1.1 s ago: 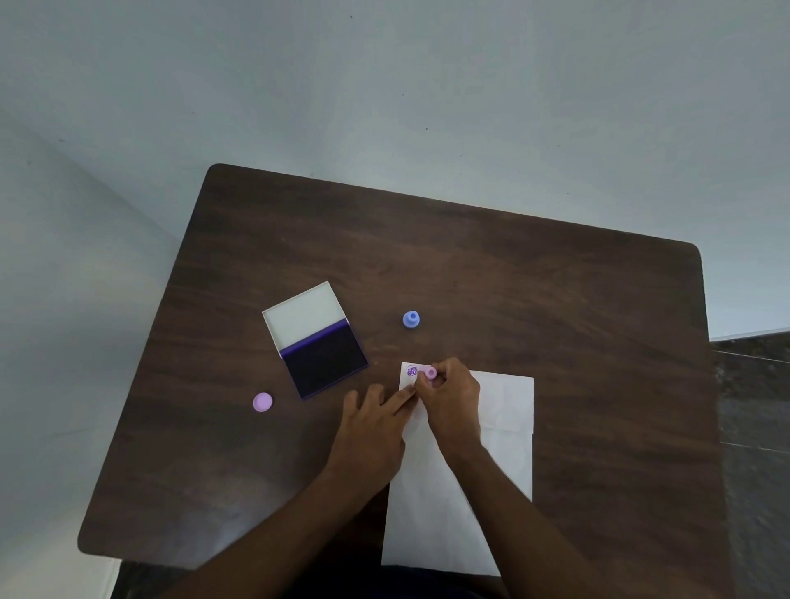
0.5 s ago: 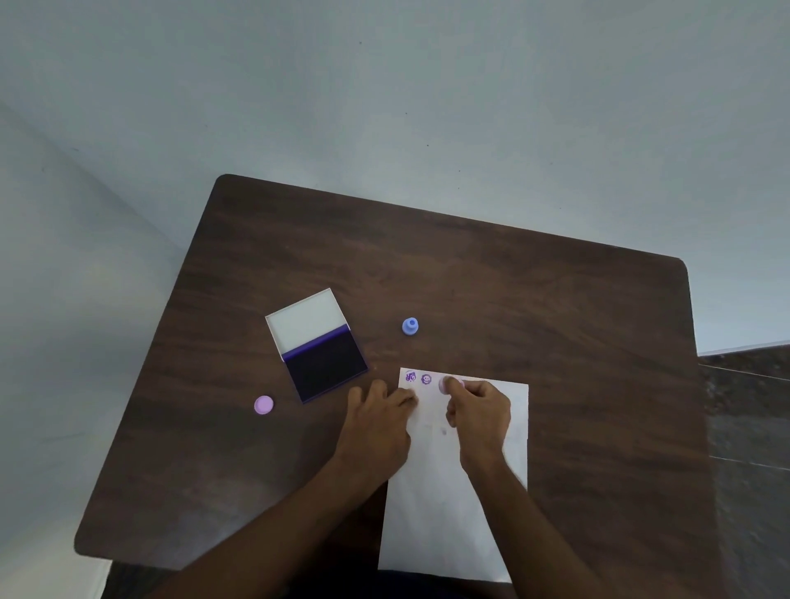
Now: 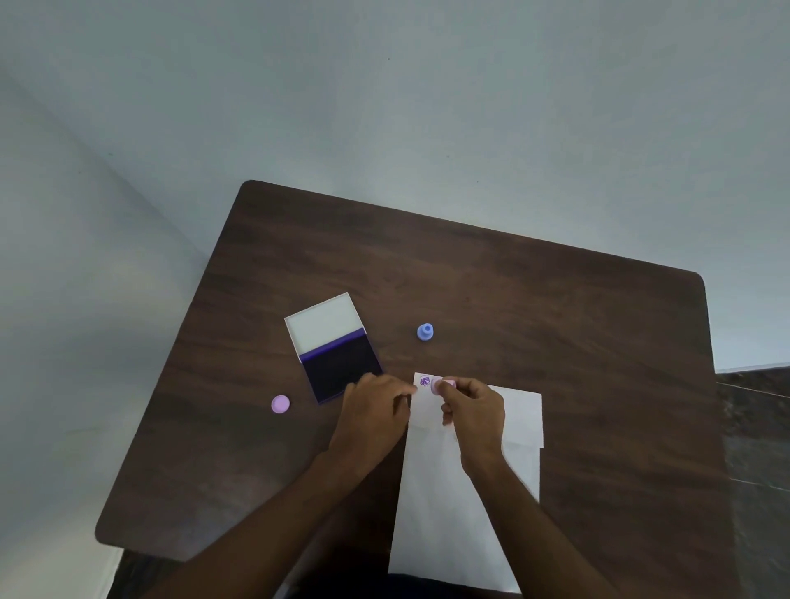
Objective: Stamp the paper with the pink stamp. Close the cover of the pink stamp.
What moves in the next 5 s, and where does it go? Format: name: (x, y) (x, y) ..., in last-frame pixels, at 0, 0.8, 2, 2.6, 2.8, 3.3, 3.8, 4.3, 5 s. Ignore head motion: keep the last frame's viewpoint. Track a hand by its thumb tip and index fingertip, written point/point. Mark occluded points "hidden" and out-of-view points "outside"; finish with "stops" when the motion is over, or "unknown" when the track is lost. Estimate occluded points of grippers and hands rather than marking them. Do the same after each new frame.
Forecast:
pink stamp: (442, 385) (342, 384) (322, 391) (314, 393) (312, 394) (310, 394) (320, 388) (394, 365) (444, 346)
round pink stamp cap: (280, 404) (276, 406) (280, 402) (295, 396) (294, 396) (301, 396) (309, 390) (386, 366) (440, 348)
left hand: (409, 400)/(398, 381) (280, 406)/(278, 397) (286, 403)/(284, 394) (295, 401)/(297, 382) (294, 402)/(295, 388) (299, 396)/(304, 390) (306, 395)/(298, 373) (360, 385)/(365, 375) (412, 353)/(410, 342)
right hand: (437, 382)/(443, 385) (335, 381)/(343, 375) (322, 390)/(328, 384) (312, 391)/(317, 386) (310, 391)/(317, 386) (307, 393)/(309, 390) (314, 390)/(319, 385) (389, 362)/(392, 361) (442, 338)/(443, 354)

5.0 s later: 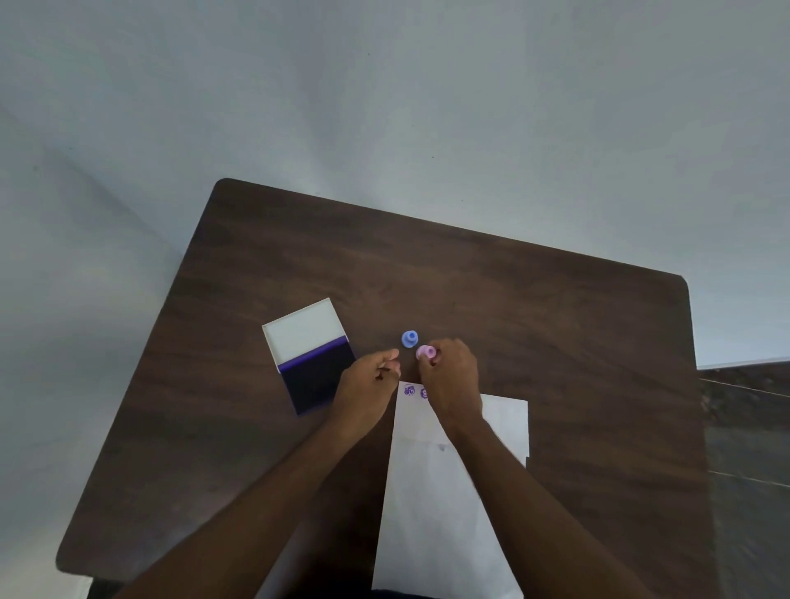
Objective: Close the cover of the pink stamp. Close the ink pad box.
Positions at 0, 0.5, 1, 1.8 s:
left hand: (394, 362)/(392, 350) (396, 360)/(392, 349) (360, 354)/(366, 345) (265, 362)/(242, 339)
right hand: (425, 345)/(426, 362) (417, 349)/(423, 355) (419, 346)/(426, 349) (325, 334)/(322, 315)

